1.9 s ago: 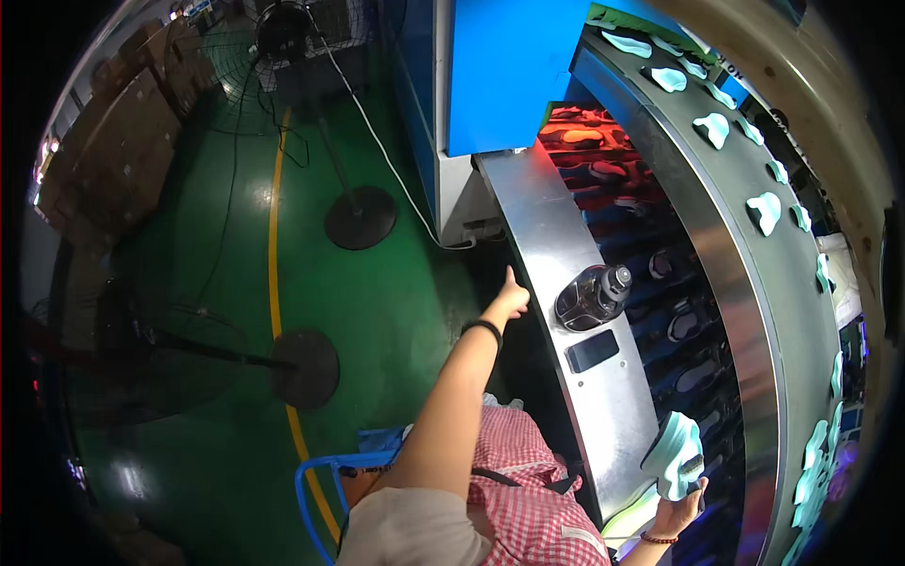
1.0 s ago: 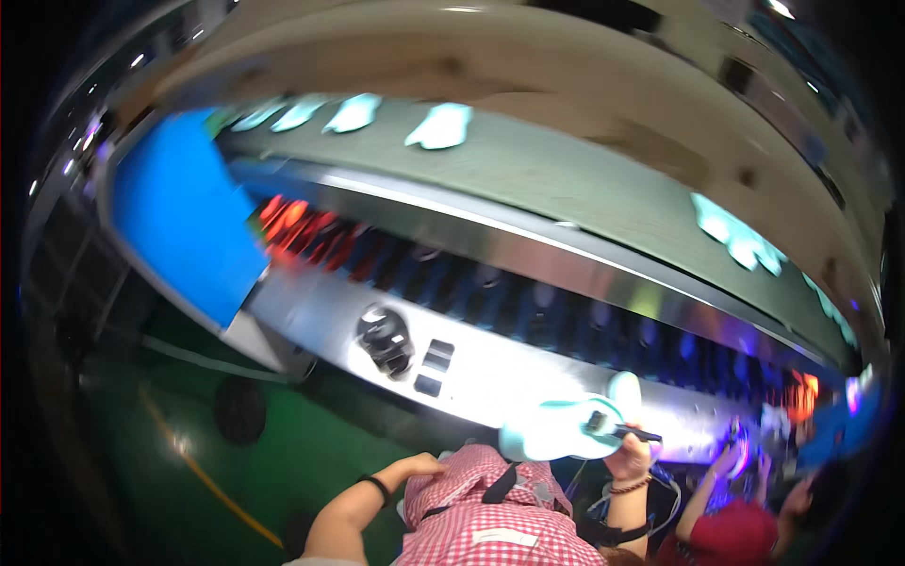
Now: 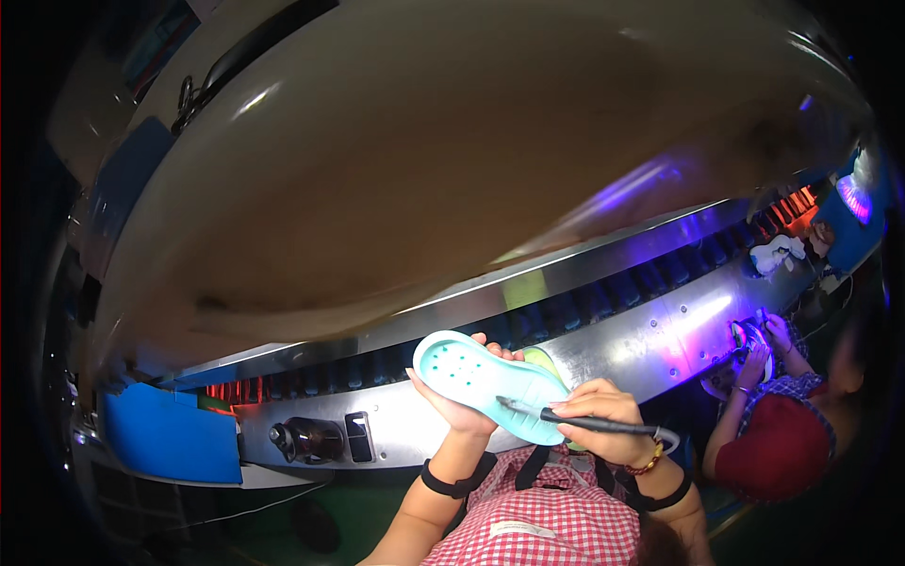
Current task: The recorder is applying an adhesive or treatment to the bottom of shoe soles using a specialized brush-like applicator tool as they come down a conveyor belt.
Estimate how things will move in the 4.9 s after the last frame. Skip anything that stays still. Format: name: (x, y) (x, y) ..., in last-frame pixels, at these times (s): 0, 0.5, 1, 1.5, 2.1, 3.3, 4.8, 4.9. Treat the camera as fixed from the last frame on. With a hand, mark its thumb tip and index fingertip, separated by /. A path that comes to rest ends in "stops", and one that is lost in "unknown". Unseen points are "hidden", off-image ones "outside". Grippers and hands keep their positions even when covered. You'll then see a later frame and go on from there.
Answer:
mint-blue shoe sole: (492, 386) (471, 379) (469, 379) (473, 368) (483, 351) (546, 364) stops
black-handled applicator brush: (577, 420) (565, 442) (570, 413) (611, 434) (573, 416) (581, 466) (558, 398) (551, 395)
left hand: (404, 371)/(481, 338) (385, 372)/(450, 338) (380, 365)/(450, 333) (370, 353)/(458, 313) (439, 385)/(500, 341) (490, 363)/(523, 362) (520, 377)/(539, 367) (516, 378)/(534, 368)
right hand: (561, 431)/(558, 413) (556, 445)/(549, 435) (551, 434)/(544, 420) (578, 444)/(569, 427) (569, 427)/(560, 412) (567, 488)/(553, 476) (533, 408)/(533, 410) (529, 402)/(530, 407)

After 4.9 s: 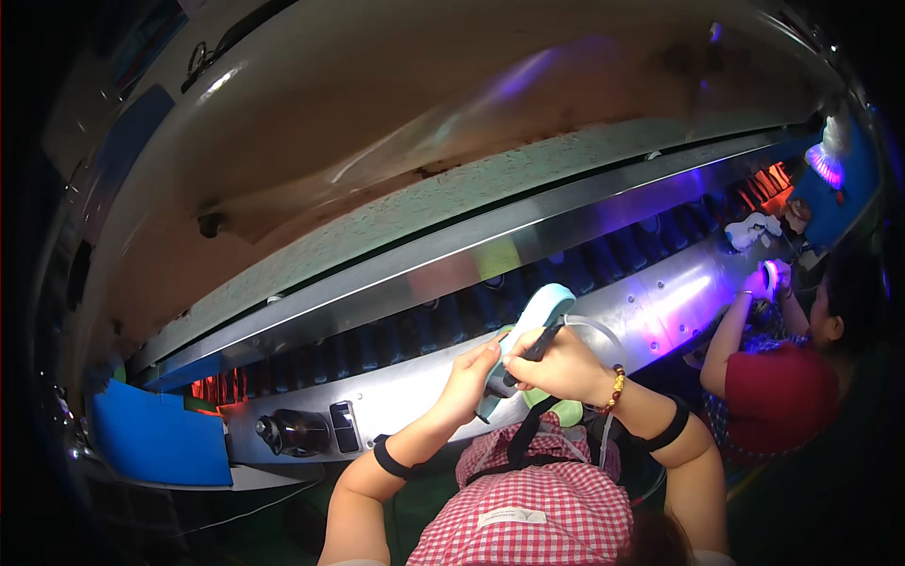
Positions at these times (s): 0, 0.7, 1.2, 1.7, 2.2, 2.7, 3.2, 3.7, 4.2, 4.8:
mint-blue shoe sole: (525, 337) (515, 340) (517, 355) (510, 357) (500, 364) hidden hidden hidden hidden hidden
black-handled applicator brush: (532, 354) (580, 312) (539, 363) (582, 380) (616, 375) (597, 353) (590, 373) (587, 362) (563, 359) (520, 358)
mint-blue shoe sole: hidden hidden hidden hidden hidden hidden hidden (348, 266) (385, 411) (486, 395)
left hand: (496, 345)/(513, 337) (492, 338)/(514, 328) (507, 352)/(523, 341) (482, 355)/(506, 348) (464, 368)/(488, 352) (201, 319)/(213, 280) (351, 215)/(343, 202) (331, 272)/(320, 261) (335, 400)/(406, 378) (437, 366)/(496, 354)
right hand: (509, 361)/(512, 368) (567, 307)/(564, 306) (524, 370)/(533, 339) (567, 381)/(552, 371) (633, 370)/(602, 365) (634, 347)/(606, 342) (612, 369)/(589, 361) (585, 370)/(581, 351) (562, 366)/(557, 349) (513, 363)/(505, 351)

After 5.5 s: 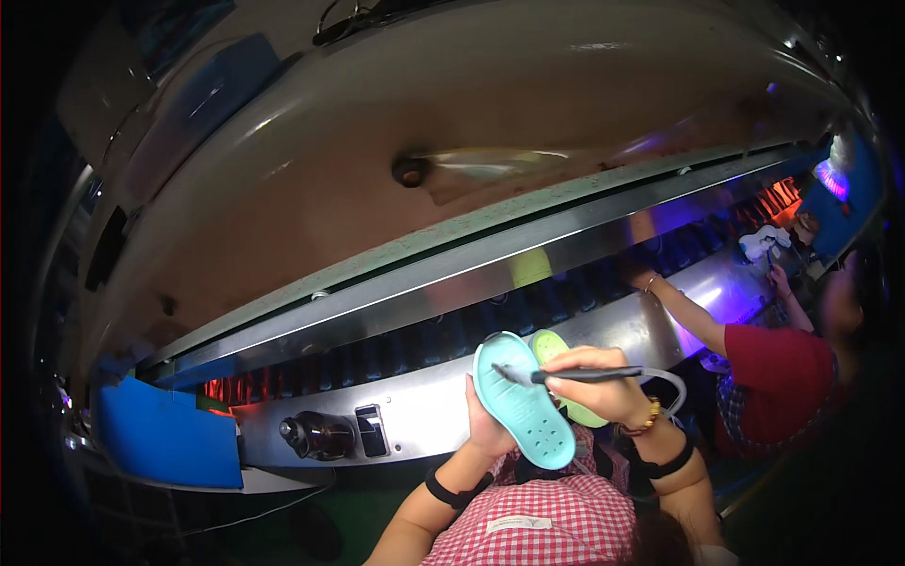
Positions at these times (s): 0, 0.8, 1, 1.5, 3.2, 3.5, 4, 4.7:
black-handled applicator brush: (566, 375) (570, 427) (564, 442) (566, 396) (558, 391) (554, 453) (544, 446) (550, 409)
mint-blue shoe sole: (522, 400) (460, 380) (445, 382) (460, 343) (502, 393) (479, 395) (463, 377) (488, 337)
left hand: (460, 376)/(518, 358) (392, 383)/(462, 342) (373, 392)/(445, 342) (396, 372)/(462, 328) (436, 361)/(514, 348) (415, 369)/(487, 350) (395, 371)/(464, 333) (434, 366)/(485, 332)
right hand: (552, 400)/(545, 383) (553, 445)/(543, 433) (556, 448)/(544, 436) (563, 411)/(553, 399) (546, 411)/(541, 396) (540, 451)/(531, 440) (541, 451)/(529, 436) (546, 423)/(535, 408)

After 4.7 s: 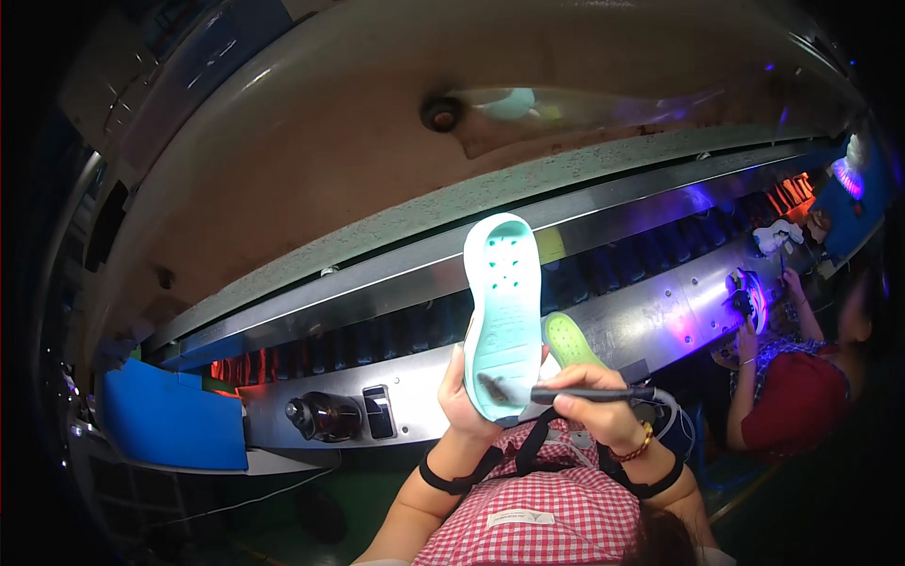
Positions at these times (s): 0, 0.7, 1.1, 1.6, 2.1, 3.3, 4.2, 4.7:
black-handled applicator brush: (566, 395) (572, 439) (590, 411) (608, 395) (583, 357) (618, 329) (610, 377) (623, 353)
mint-blue shoe sole: (503, 317) (530, 308) (563, 367) (551, 364) (563, 347) (551, 356) (515, 354) (308, 308)
left hand: (446, 347)/(500, 312) (470, 318)/(518, 300) (530, 351)/(553, 349) (526, 350)/(547, 345) (547, 350)/(557, 341) (532, 349)/(549, 339) (487, 353)/(518, 350) (275, 299)/(315, 267)
right hand: (561, 409)/(550, 393) (566, 443)/(554, 430) (591, 420)/(573, 418) (603, 409)/(587, 396) (563, 357)/(565, 366) (608, 322)/(603, 332) (631, 370)/(604, 368) (658, 346)/(632, 342)

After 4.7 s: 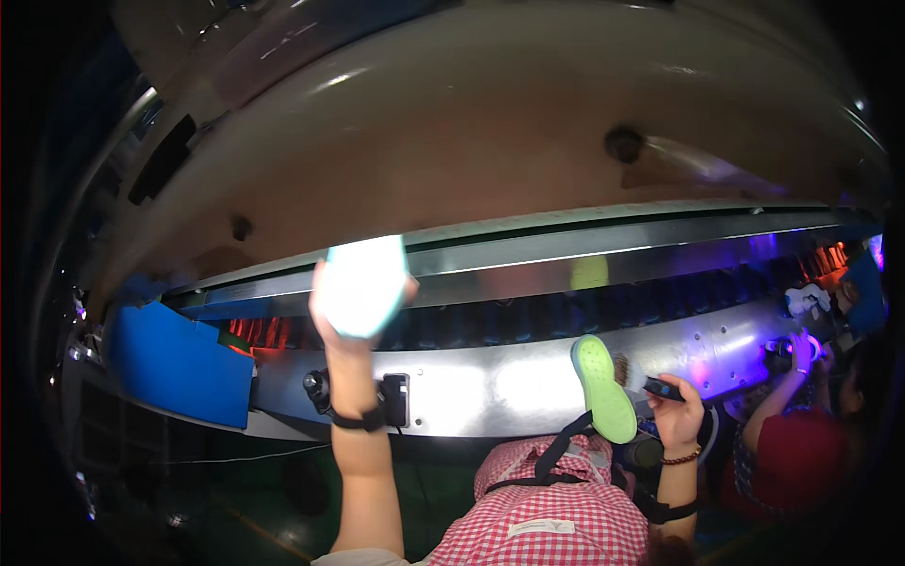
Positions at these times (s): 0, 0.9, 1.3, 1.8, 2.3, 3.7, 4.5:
black-handled applicator brush: (655, 385) (653, 404) (659, 412) (659, 400) (651, 386) (593, 376) (589, 374)
left hand: (331, 270)/(379, 246) (457, 186)/(444, 173) (445, 183)/(432, 173) (441, 199)/(428, 191) (408, 211)/(397, 203) (489, 361)/(559, 359) (487, 358)/(547, 352)
right hand: (688, 384)/(665, 376) (671, 408)/(656, 399) (679, 418)/(664, 407) (678, 406)/(663, 395) (668, 392)/(653, 379) (592, 380)/(586, 367) (573, 397)/(566, 381)

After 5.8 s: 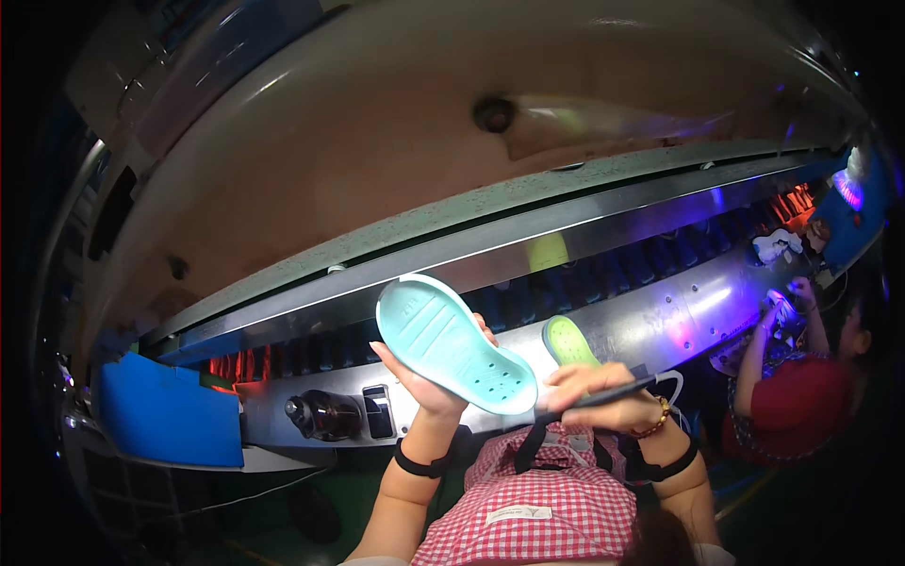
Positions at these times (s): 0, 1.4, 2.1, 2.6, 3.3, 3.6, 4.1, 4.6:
black-handled applicator brush: (580, 402) (599, 398) (578, 381) (570, 387) (568, 417) (561, 379) (564, 376) (562, 412)
mint-blue shoe sole: (454, 347) (535, 372) (498, 364) (483, 367) (456, 343) (488, 309) (488, 303) (547, 338)
left hand: (372, 345)/(452, 301) (491, 368)/(529, 365) (438, 339)/(514, 323) (420, 350)/(495, 326) (387, 337)/(462, 300) (429, 342)/(487, 304) (433, 334)/(479, 303) (493, 335)/(531, 327)
right hand: (559, 416)/(549, 403) (599, 413)/(586, 402) (567, 394)/(561, 376) (552, 416)/(543, 399) (562, 423)/(552, 410) (557, 399)/(547, 380) (555, 404)/(543, 387) (567, 423)/(550, 415)

